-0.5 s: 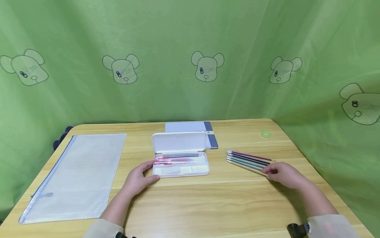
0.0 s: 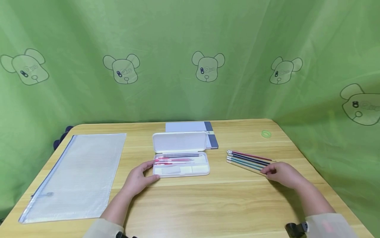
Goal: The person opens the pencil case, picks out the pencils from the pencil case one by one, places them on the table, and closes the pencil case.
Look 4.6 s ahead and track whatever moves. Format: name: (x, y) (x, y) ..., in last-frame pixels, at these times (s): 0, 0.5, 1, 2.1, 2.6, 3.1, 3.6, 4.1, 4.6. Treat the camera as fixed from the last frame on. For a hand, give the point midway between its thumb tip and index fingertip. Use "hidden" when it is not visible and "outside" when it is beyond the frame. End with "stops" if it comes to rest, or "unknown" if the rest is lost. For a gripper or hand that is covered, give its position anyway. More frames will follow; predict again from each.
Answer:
dark blue pencil: (179, 156) (179, 156) (179, 156) (179, 157) (179, 158) (179, 157) (183, 154) (209, 154) (237, 162)
right hand: (272, 174) (260, 164) (230, 155) (202, 156) (202, 157) (203, 156) (206, 154) (230, 156) (257, 167)

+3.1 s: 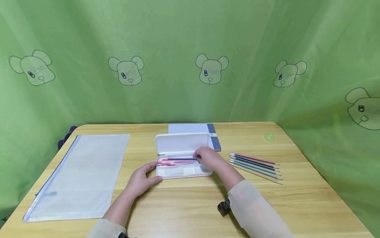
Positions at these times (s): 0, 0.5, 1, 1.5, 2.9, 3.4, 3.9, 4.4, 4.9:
dark blue pencil: (182, 159) (187, 156) (213, 156) (241, 165) (255, 176) stops
right hand: (205, 158) (209, 156) (233, 159) (260, 170) (273, 180) (259, 167) (230, 147) (218, 133) (218, 138)

